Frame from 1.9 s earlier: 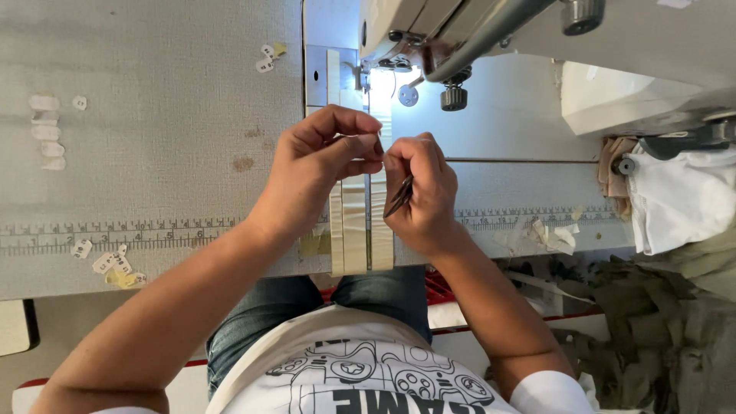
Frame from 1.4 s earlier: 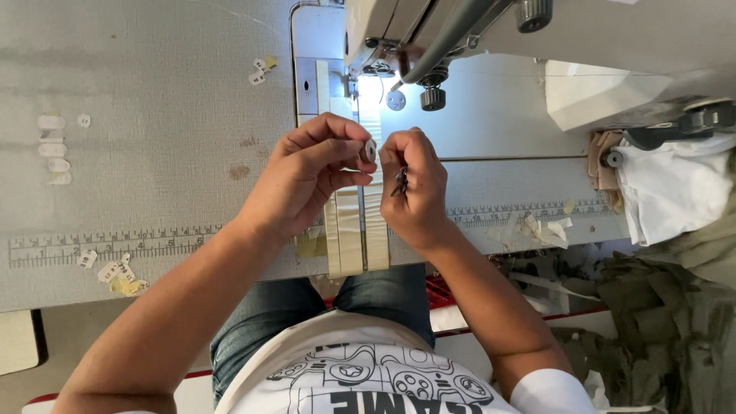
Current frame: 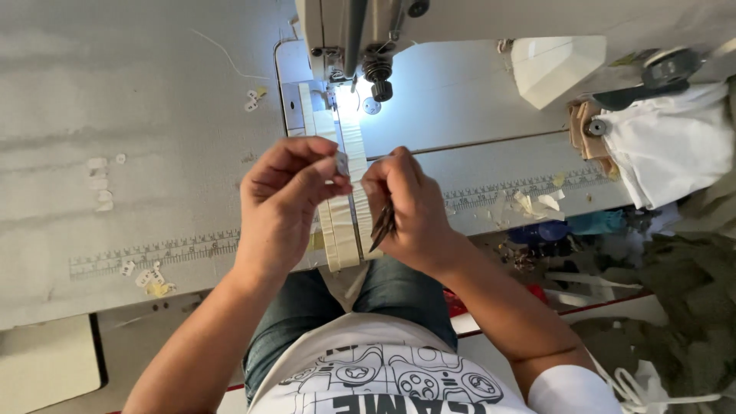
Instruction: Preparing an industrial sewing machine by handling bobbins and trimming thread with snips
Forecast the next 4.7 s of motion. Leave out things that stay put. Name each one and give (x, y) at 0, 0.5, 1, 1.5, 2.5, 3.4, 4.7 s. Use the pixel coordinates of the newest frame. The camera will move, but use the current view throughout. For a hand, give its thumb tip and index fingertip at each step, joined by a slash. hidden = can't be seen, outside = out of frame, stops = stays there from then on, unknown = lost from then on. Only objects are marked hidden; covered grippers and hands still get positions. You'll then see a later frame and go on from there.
small metal bobbin: (342, 164) (339, 169) (346, 173) (352, 192) (99, 128) (307, 132) (204, 125)
black thread snips: (382, 227) (417, 214) (407, 198) (439, 232) hidden (410, 163) (393, 171)
left hand: (329, 162)/(332, 147) (326, 170)/(331, 152) (329, 169)/(338, 154) (356, 204)/(355, 177) (89, 133)/(85, 113) (308, 149)/(309, 125) (203, 139)/(208, 120)
right hand: (368, 178)/(369, 186) (371, 196)/(377, 185) (355, 184)/(355, 183) (383, 207)/(382, 222) (672, 116)/(671, 109) (371, 159)/(367, 165) (639, 99)/(611, 82)

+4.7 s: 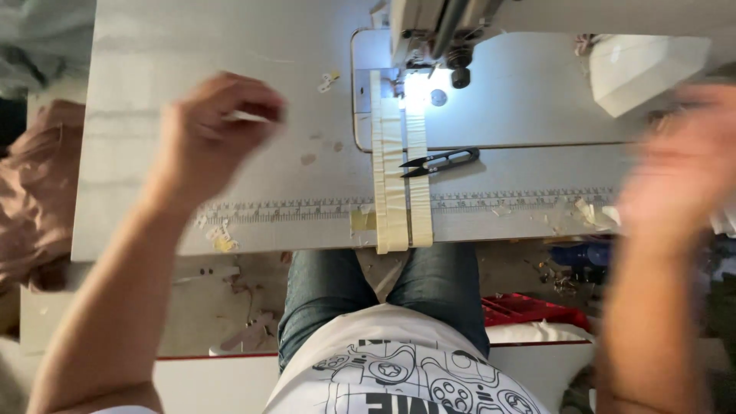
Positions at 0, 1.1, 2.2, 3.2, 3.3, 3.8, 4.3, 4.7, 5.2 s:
small metal bobbin: (276, 113) (352, 135) (280, 107) hidden hidden hidden hidden hidden hidden
left hand: (273, 126)/(280, 108) (349, 148)/(358, 126) (278, 119)/(276, 91) (371, 161)/(373, 138) (412, 184)/(420, 159) (578, 261)/(624, 237) outside/(714, 329) (483, 155)/(491, 163) (320, 65)/(344, 61)
right hand: (714, 115)/(683, 98) (449, 141)/(474, 165) (675, 116)/(680, 121) (637, 122)/(656, 126) (590, 118)/(600, 110) (659, 211)/(638, 201) unknown

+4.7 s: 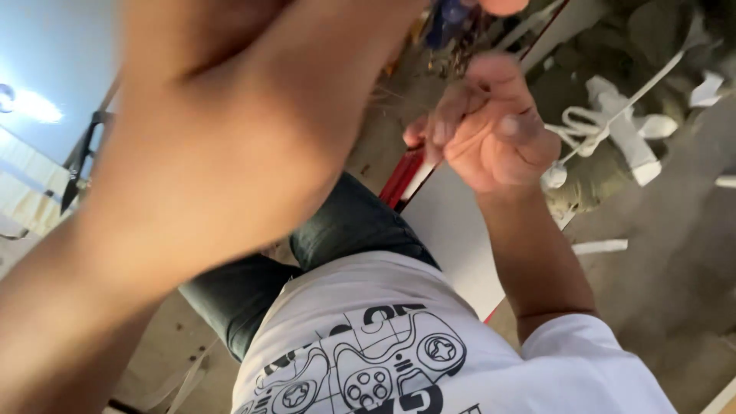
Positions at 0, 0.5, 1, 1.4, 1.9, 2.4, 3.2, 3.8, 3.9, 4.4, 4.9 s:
small metal bobbin: hidden hidden (46, 186) (28, 236) outside outside outside hidden hidden hidden hidden
left hand: (145, 70)/(172, 69) outside outside (35, 250)/(11, 227) (9, 300)/outside outside outside outside outside outside outside
right hand: (494, 137)/(463, 105) (329, 86)/(327, 80) outside outside outside outside/(4, 277) outside (92, 61)/(137, 90) (89, 45)/(129, 65) (40, 91)/(70, 113) outside

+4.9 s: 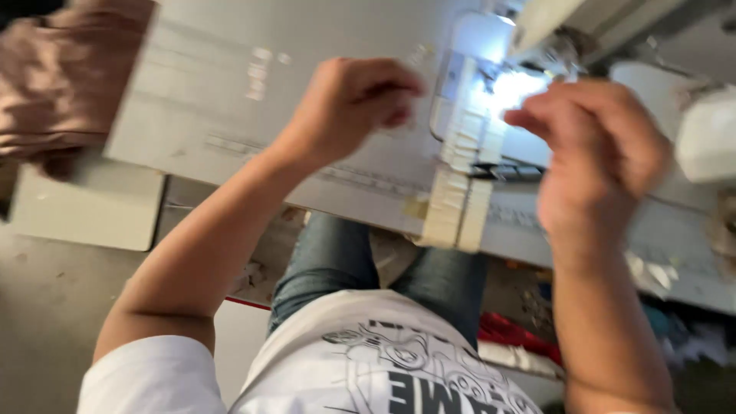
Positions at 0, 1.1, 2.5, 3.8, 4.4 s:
small metal bobbin: hidden (375, 148) (461, 115) (457, 113) (463, 124)
black thread snips: (508, 173) (490, 185) (488, 134) (483, 127) (480, 138)
left hand: (400, 98)/(411, 97) (375, 157)/(384, 138) (452, 109)/(467, 99) (454, 102)/(466, 104) (463, 110)/(475, 114)
right hand: (558, 107)/(537, 115) (505, 198)/(495, 181) (476, 136)/(479, 138) (480, 134)/(489, 134) (477, 142)/(483, 147)

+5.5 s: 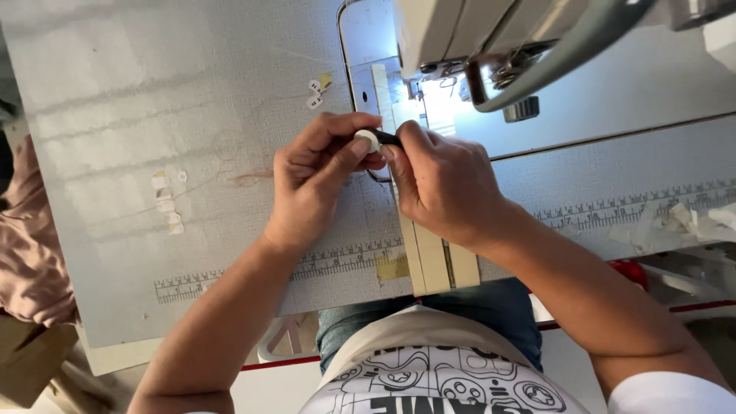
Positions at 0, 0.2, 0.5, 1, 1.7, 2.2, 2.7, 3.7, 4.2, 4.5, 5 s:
small metal bobbin: (366, 141) (352, 125) (355, 134) (360, 159) (365, 175) (351, 171) (361, 177) (349, 157) (349, 148) (346, 141) (339, 128)
black thread snips: (390, 139) (355, 129) (341, 130) (394, 157) (401, 172) (403, 171) (398, 176) (326, 148) (341, 144) (345, 143) (401, 145)
left hand: (364, 141)/(370, 119) (349, 137)/(352, 107) (354, 137)/(360, 123) (362, 164)/(368, 145) (360, 177)/(372, 161) (349, 172)/(360, 160) (357, 181)/(367, 168) (347, 161)/(357, 159) (347, 156)/(356, 146) (362, 156)/(363, 156) (341, 136)/(347, 120)
right hand: (392, 152)/(398, 155) (379, 154)/(397, 152) (390, 140)/(403, 138) (389, 162)/(410, 166) (390, 177)/(404, 179) (385, 171)/(410, 172) (381, 175)/(410, 174) (370, 165)/(383, 160) (376, 156)/(391, 155) (377, 178)/(378, 159) (394, 152)/(389, 130)

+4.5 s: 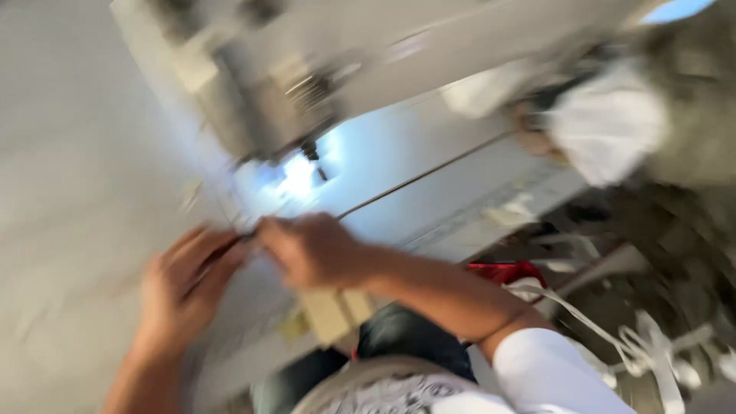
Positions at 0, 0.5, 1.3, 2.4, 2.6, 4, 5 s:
small metal bobbin: (224, 241) (210, 233) (238, 225) (229, 236) (228, 229) (191, 221) (214, 214)
black thread snips: (246, 237) (297, 222) (291, 185) (291, 185) (291, 185) (274, 206) (279, 201)
left hand: (242, 249)/(244, 248) (214, 239)/(215, 224) (232, 235)/(232, 214) (221, 244)/(232, 227) (215, 244)/(229, 218) (184, 220)/(193, 207) (197, 218)/(201, 203)
right hand: (270, 261)/(265, 245) (274, 235)/(262, 219) (247, 230)/(238, 221) (254, 226)/(254, 232) (259, 220)/(260, 225) (264, 230)/(253, 221) (240, 222)/(249, 213)

